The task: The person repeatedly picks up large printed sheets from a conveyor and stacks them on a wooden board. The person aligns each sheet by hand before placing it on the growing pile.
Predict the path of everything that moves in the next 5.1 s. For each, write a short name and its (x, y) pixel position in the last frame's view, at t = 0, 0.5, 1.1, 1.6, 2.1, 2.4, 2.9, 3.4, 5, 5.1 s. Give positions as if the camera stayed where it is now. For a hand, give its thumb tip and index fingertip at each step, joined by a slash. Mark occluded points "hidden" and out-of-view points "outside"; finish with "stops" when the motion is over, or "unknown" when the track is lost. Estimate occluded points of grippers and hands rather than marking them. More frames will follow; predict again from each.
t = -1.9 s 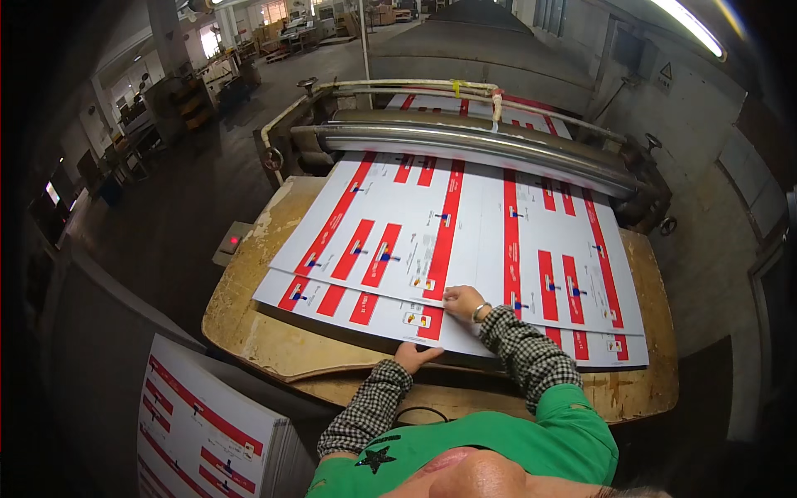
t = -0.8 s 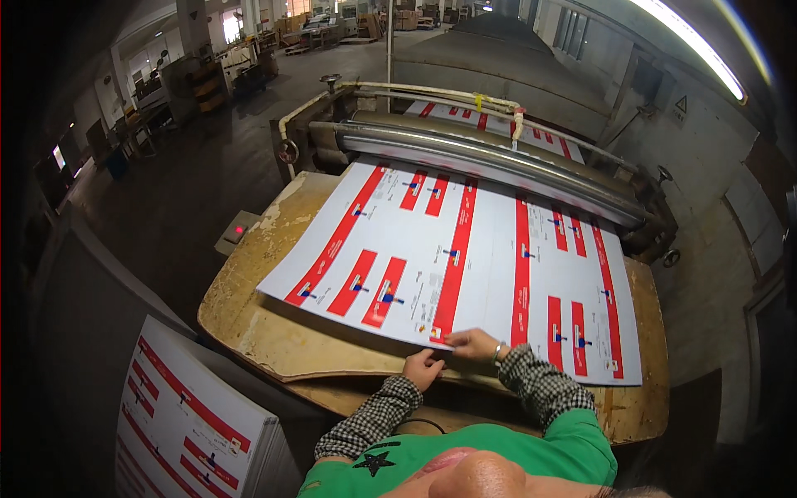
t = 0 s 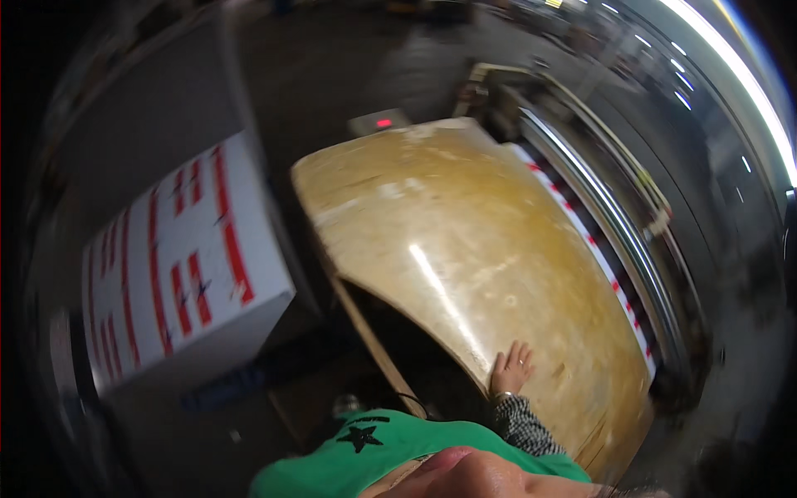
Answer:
stack of white sheets with red printed stripes: (174, 261) (174, 261) (116, 280) (119, 302) (113, 299) (104, 284) (108, 276) (104, 253) (67, 270) (66, 273)
left hand: (256, 432)/(260, 435) (250, 468)/(257, 471) (183, 439)/(191, 443) (214, 476)/(221, 479) (157, 424)/(164, 429) (129, 391)/(137, 398) (107, 340)/(118, 342) (83, 317)/(93, 328) unknown
right hand: (500, 357)/(517, 346) (421, 379)/(424, 375) (222, 305)/(248, 300) (223, 316)/(236, 311) (192, 307)/(207, 301) (167, 285)/(178, 288) (195, 312)/(204, 310) (172, 243)/(188, 251) (135, 339)/(147, 337) (138, 351)/(150, 348)

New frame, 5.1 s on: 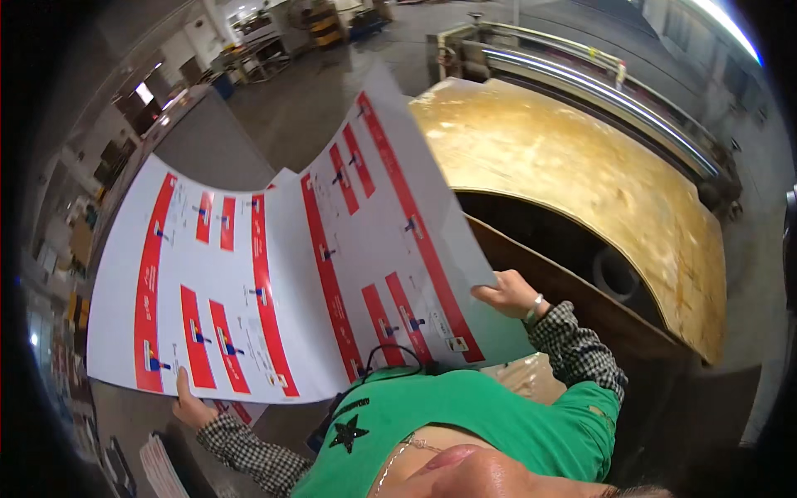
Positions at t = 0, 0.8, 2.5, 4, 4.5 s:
stack of white sheets with red printed stripes: (293, 286) (683, 168) (653, 177) (651, 166) (663, 163)
beige cloth: (526, 377) (526, 377) (682, 290) hidden hidden
left hand: (184, 366)/(184, 364) (589, 125)/(577, 133) (591, 142)/(580, 149) (563, 146)/(561, 154) (571, 147)/(569, 155)
right hand: (476, 296)/(479, 291) (739, 232)/(745, 233) (674, 279)/(690, 286) (707, 272)/(712, 280) (728, 263)/(730, 273)

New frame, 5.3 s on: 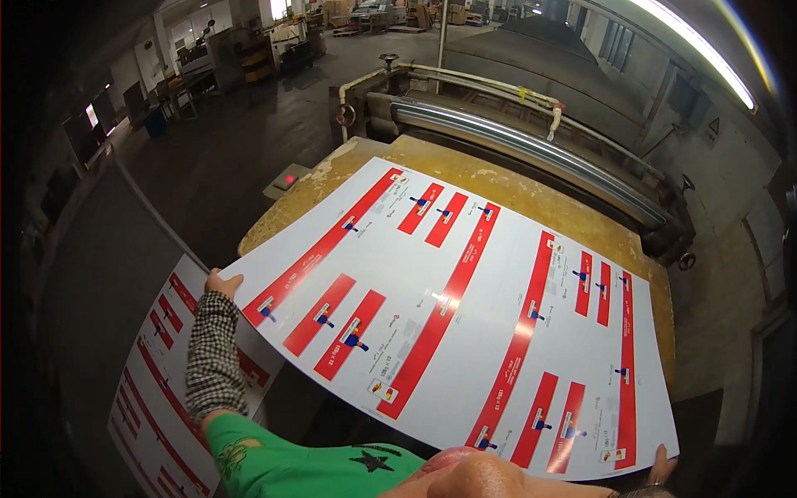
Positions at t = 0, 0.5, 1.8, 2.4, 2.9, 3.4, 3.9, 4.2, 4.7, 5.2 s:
stack of white sheets with red printed stripes: (479, 311) (493, 321) (490, 318) (481, 349) (487, 345) (476, 371) (453, 352) (450, 359) (400, 455) (453, 398)
white sheet with red printed stripes: hidden hidden hidden hidden hidden hidden hidden (445, 362) (452, 392) (494, 309)
left hand: (236, 278)/(220, 273) (236, 256)/(234, 258) (396, 410)/(400, 408) (389, 428)/(395, 420) (394, 424)/(397, 415) (380, 430)/(384, 425) (367, 431)/(371, 426) (365, 436)/(367, 436) (365, 432)/(371, 427) (372, 430)/(377, 424)
right hand: (661, 447)/(663, 442) (639, 462)/(644, 465) (623, 469)/(611, 481) (617, 480)/(610, 494) (621, 464)/(611, 477) (555, 475)/(569, 469) (411, 466)/(421, 436) (420, 456)/(425, 445) (422, 464)/(429, 458) outside

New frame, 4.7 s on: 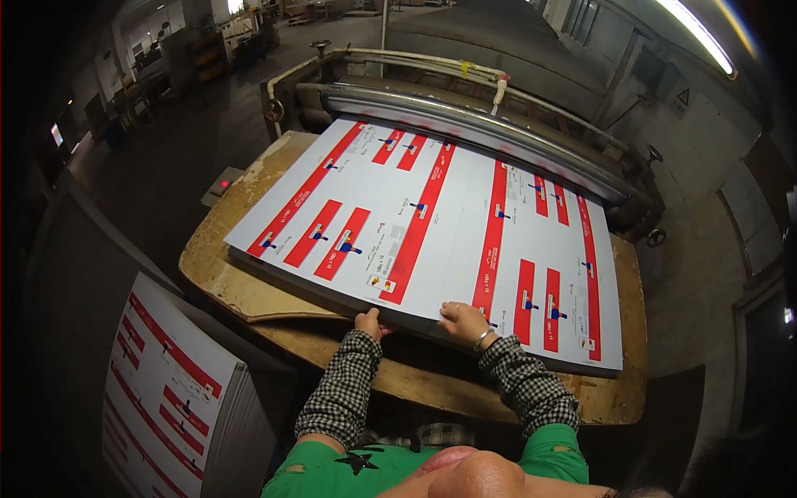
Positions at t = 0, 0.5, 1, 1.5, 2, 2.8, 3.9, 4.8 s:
stack of white sheets with red printed stripes: (417, 326) (455, 247) (458, 194) (456, 201) (466, 216) (402, 324) (399, 307) (433, 300)
white sheet with red printed stripes: (455, 224) (473, 158) (473, 158) hidden hidden hidden hidden hidden
white sheet with red printed stripes: hidden hidden hidden hidden (468, 213) (439, 211) (450, 197) (510, 132)
left hand: (380, 303)/(383, 304) (387, 293)/(389, 297) (391, 276)/(395, 279) (388, 282)/(392, 286) (382, 296)/(385, 296) (371, 303)/(376, 306) (371, 295)/(381, 295) (385, 279)/(391, 277)
right hand: (442, 317)/(447, 311) (459, 402)/(461, 403) (482, 358)/(483, 369) (485, 393)/(488, 409) (427, 324)/(439, 287) (416, 314)/(418, 309) (420, 298)/(420, 290) (451, 270)/(453, 269)

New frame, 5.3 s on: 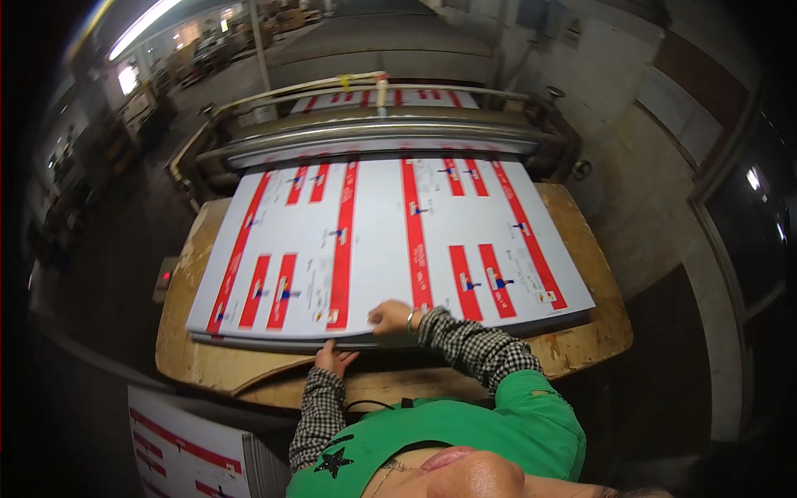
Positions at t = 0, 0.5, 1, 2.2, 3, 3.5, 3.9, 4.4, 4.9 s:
stack of white sheets with red printed stripes: (361, 341) (368, 284) (346, 353) (347, 332) (364, 290) (343, 338) (345, 336) (332, 344) (354, 359)
white sheet with red printed stripes: (380, 237) (353, 199) hidden hidden hidden hidden hidden hidden hidden
white sheet with red printed stripes: hidden hidden (344, 246) (338, 178) hidden hidden hidden hidden hidden
white sheet with red printed stripes: hidden hidden hidden (347, 244) (353, 202) hidden hidden hidden hidden
white sheet with red printed stripes: hidden hidden hidden hidden hidden (333, 234) (350, 226) (339, 192) hidden
left hand: (330, 338)/(338, 337) (331, 359)/(337, 355) (329, 353)/(336, 343) (326, 344)/(335, 342) (328, 347)/(334, 345) (328, 354)/(337, 353) (325, 341)/(336, 344) (331, 353)/(337, 349) (326, 349)/(335, 350)
right hand: (377, 326)/(377, 320) (365, 354)/(356, 330) (355, 343)/(356, 337) (350, 318)/(352, 313) (356, 358)/(345, 320) (350, 324)/(348, 318) (360, 315)/(358, 306) (359, 335)/(350, 322) (367, 347)/(358, 335)

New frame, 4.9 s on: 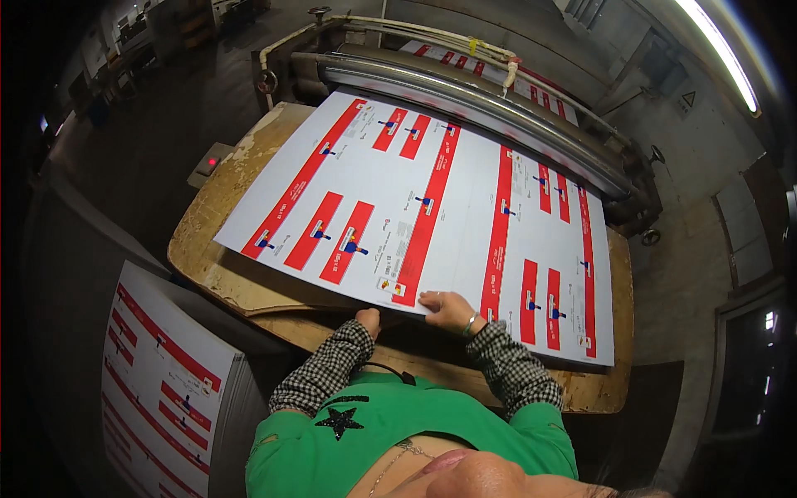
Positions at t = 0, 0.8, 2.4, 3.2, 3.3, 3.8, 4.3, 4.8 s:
stack of white sheets with red printed stripes: (405, 319) (401, 299) (385, 359) (396, 289) (386, 296) (412, 271) (403, 287) (395, 299)
white sheet with red printed stripes: hidden (449, 230) (447, 247) hidden hidden hidden hidden hidden
white sheet with red printed stripes: hidden hidden hidden (465, 193) (465, 192) (467, 178) (486, 132) hidden
left hand: (380, 299)/(386, 301) (384, 307)/(390, 304) (359, 354)/(367, 353) (376, 305)/(381, 306) (374, 306)/(379, 308) (386, 294)/(392, 297) stops
right hand: (431, 314)/(424, 298) (438, 305)/(433, 296) (409, 350)/(411, 343) (439, 285)/(433, 276) (432, 297)/(427, 286) (422, 267)/(428, 253) (440, 283)/(434, 273) (427, 295)/(425, 282)

